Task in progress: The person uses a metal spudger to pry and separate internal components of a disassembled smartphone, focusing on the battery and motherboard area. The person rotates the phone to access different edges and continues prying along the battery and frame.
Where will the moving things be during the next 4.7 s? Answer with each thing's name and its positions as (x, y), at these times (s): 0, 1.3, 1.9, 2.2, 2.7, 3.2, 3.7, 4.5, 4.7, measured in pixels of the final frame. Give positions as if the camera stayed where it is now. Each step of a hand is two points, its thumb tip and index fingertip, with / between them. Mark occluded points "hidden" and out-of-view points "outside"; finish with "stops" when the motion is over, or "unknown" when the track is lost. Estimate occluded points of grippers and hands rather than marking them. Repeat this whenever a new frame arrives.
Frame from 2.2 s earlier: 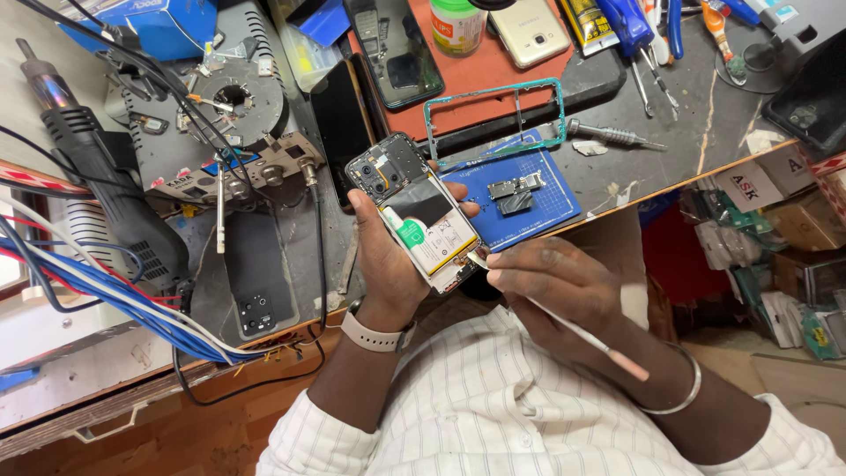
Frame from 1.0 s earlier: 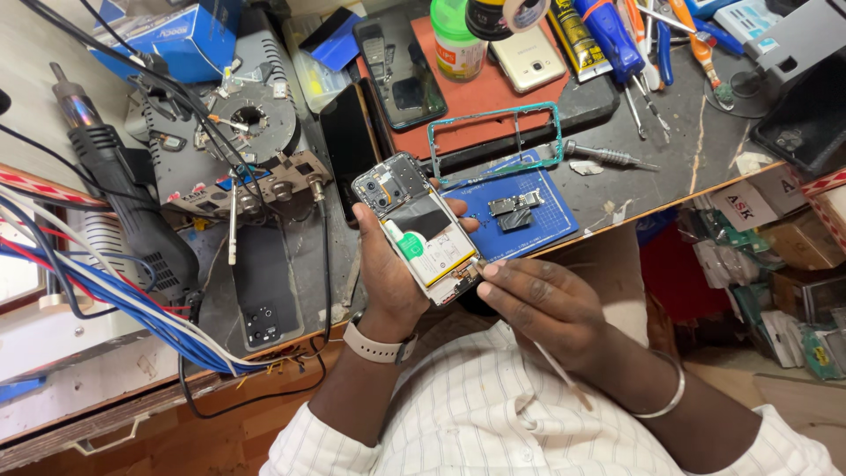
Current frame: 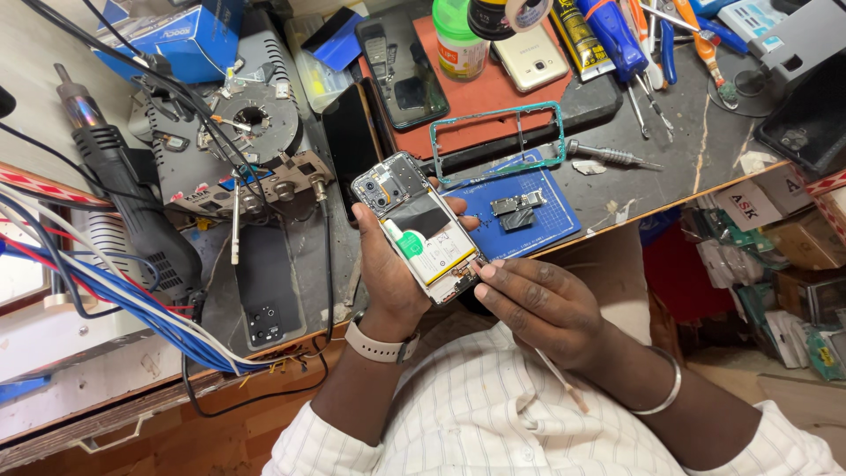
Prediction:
long metal spudger: (533, 342) (567, 335) (542, 347) (564, 337) (570, 333) (542, 350) (528, 343) (585, 300) (577, 300)
left hand: (349, 210)/(428, 184) (363, 215)/(441, 189) (356, 211)/(434, 184) (363, 211)/(442, 187) (373, 213)/(450, 196) (359, 212)/(437, 188) stops
right hand: (499, 300)/(483, 286) (508, 299)/(499, 296) (501, 302)/(487, 293) (511, 299)/(491, 296) (508, 303)/(493, 299) (500, 310)/(483, 295) (494, 300)/(477, 285) (520, 291)/(536, 277) (508, 291)/(521, 279)

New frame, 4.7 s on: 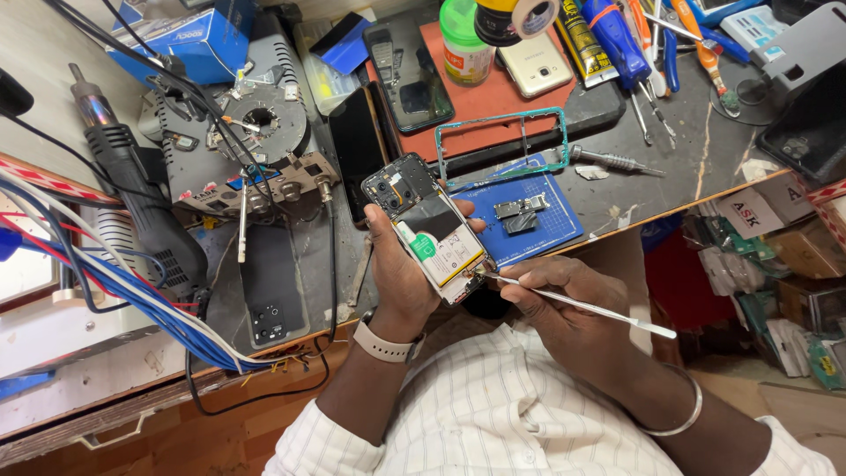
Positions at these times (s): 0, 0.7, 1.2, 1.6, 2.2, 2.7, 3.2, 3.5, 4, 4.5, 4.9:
long metal spudger: (579, 304) (541, 339) (568, 310) (570, 328) (570, 328) (579, 318) (579, 298) (578, 291) (582, 293) (576, 318) (579, 300)
left hand: (362, 213)/(438, 190) (357, 204)/(434, 184) (360, 208)/(438, 186) (358, 206)/(436, 184) (359, 209)/(437, 185) (363, 214)/(440, 189) (359, 217)/(438, 191) (356, 219)/(435, 187) (359, 221)/(436, 189) (363, 226)/(439, 193) (367, 231)/(439, 196)
right hand: (510, 294)/(523, 282) (485, 312)/(502, 299) (504, 298)/(516, 285) (506, 300)/(513, 285) (508, 304)/(513, 295) (516, 298)/(518, 291) (512, 290)/(510, 279) (513, 285)/(511, 275) (518, 286)/(510, 272) (508, 291)/(504, 278) (512, 292)/(504, 279)

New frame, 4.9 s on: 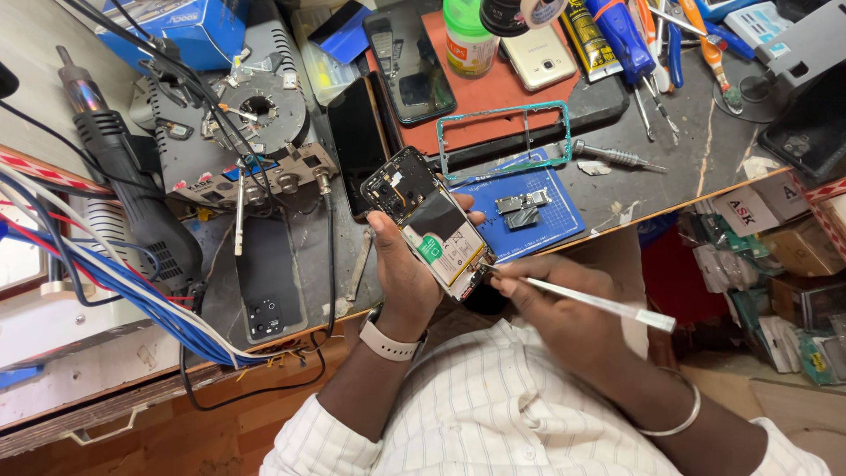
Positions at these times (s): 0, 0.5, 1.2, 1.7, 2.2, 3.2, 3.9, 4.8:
long metal spudger: (579, 296) (569, 270) (601, 286) (591, 278) (576, 229) (581, 237) (603, 258) (576, 262)
left hand: (366, 225)/(439, 191) (359, 218)/(434, 184) (369, 207)/(447, 185) (368, 206)/(448, 183) (362, 202)/(446, 182) (362, 202)/(446, 184) (362, 202)/(444, 180) (378, 212)/(450, 183)
right hand: (512, 288)/(504, 274) (522, 274)/(509, 263) (534, 283)/(534, 275) (524, 285)/(524, 274) (525, 256)/(521, 246) (520, 264)/(511, 253) (550, 277)/(548, 261) (518, 291)/(510, 285)

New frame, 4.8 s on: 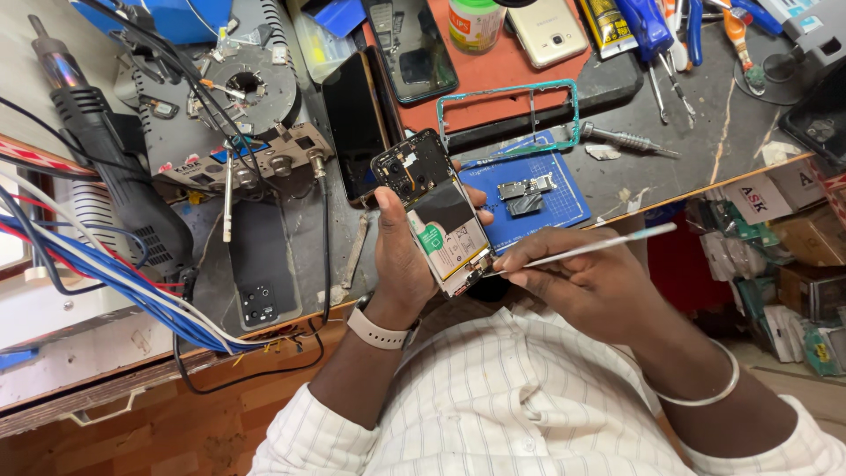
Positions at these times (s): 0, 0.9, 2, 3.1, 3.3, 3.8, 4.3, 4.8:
opened smartphone with exposed battery: (432, 213) (414, 216) (422, 225) (417, 226) (420, 227) (420, 222) (429, 211) (465, 205)
long metal spudger: (579, 251) (595, 307) (541, 327) (576, 292) (580, 264) (580, 251) (605, 282) (561, 246)
left hand: (374, 197)/(451, 168) (387, 223)/(404, 159) (445, 225)/(407, 184) (413, 236)/(392, 177) (412, 245)/(394, 177) (407, 225)/(403, 170) (448, 211)/(460, 185) (485, 218)/(448, 164)
right hand: (518, 280)/(510, 274) (524, 286)/(522, 268) (512, 277)/(504, 256) (517, 256)/(524, 245) (511, 245)/(516, 233) (509, 240)/(509, 229) (552, 237)/(540, 224) (509, 252)/(508, 207)

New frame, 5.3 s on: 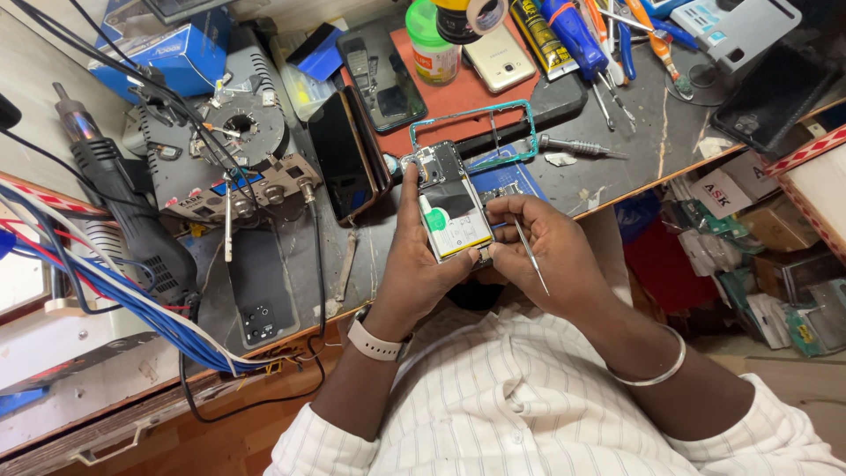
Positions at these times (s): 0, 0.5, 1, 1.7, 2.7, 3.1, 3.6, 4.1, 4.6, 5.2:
opened smartphone with exposed battery: (448, 206) (447, 205) (447, 205) (440, 205) (445, 205) (443, 202) (439, 201) (431, 215) (439, 211) (472, 321)
long metal spudger: (529, 249) (526, 242) (535, 242) (612, 269) (570, 300) (560, 300) (541, 299) (534, 289) (563, 246) (544, 274)
left hand: (474, 255)/(412, 163) (468, 249)/(413, 165) (480, 255)/(416, 164) (478, 252)/(405, 170) (451, 237)/(403, 171) (452, 238)/(396, 174) (459, 242)/(392, 181) (462, 244)/(410, 189) (462, 267)/(344, 201) (450, 292)/(494, 272)
right hand: (492, 251)/(487, 212) (492, 241)/(492, 214) (490, 240)/(491, 217) (548, 260)/(544, 242) (512, 271)/(519, 258) (508, 267)/(513, 255) (504, 256)/(507, 249) (504, 253)/(502, 238) (505, 225)/(515, 213) (501, 269)/(512, 245)

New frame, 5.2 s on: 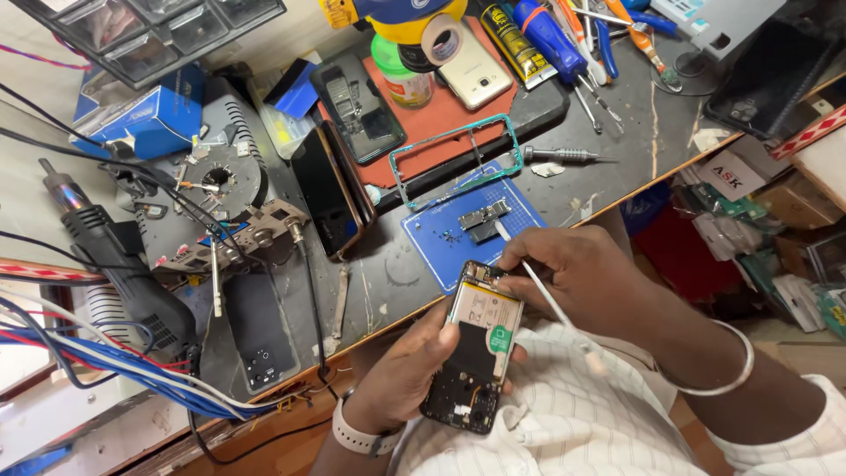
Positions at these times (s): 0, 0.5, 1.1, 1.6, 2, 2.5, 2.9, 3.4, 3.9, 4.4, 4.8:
opened smartphone with exposed battery: (475, 346) (481, 332) (478, 343) (485, 351) (487, 352) (484, 352) (481, 356) (473, 354) (456, 348) (419, 294) (425, 296)
long metal spudger: (545, 291) (525, 297) (515, 310) (638, 341) (640, 353) (615, 349) (581, 373) (591, 319) (623, 223) (647, 129) (591, 98)
left hand: (446, 323)/(493, 293) (478, 315)/(496, 293) (476, 280)/(494, 285) (461, 311)/(490, 296) (464, 315)/(490, 303) (469, 315)/(485, 315) (471, 308)/(476, 311) (457, 303)/(471, 301) (432, 295)/(453, 286) (389, 243)/(411, 235) (397, 243)/(420, 237)
right hand: (500, 289)/(509, 263) (505, 285)/(507, 270) (500, 299)/(494, 279) (579, 309)/(577, 278) (547, 345)/(541, 324) (539, 340)/(535, 323) (523, 346)/(512, 331) (517, 322)/(518, 311) (571, 247)/(560, 243) (662, 151)/(668, 150) (570, 138)/(582, 130)

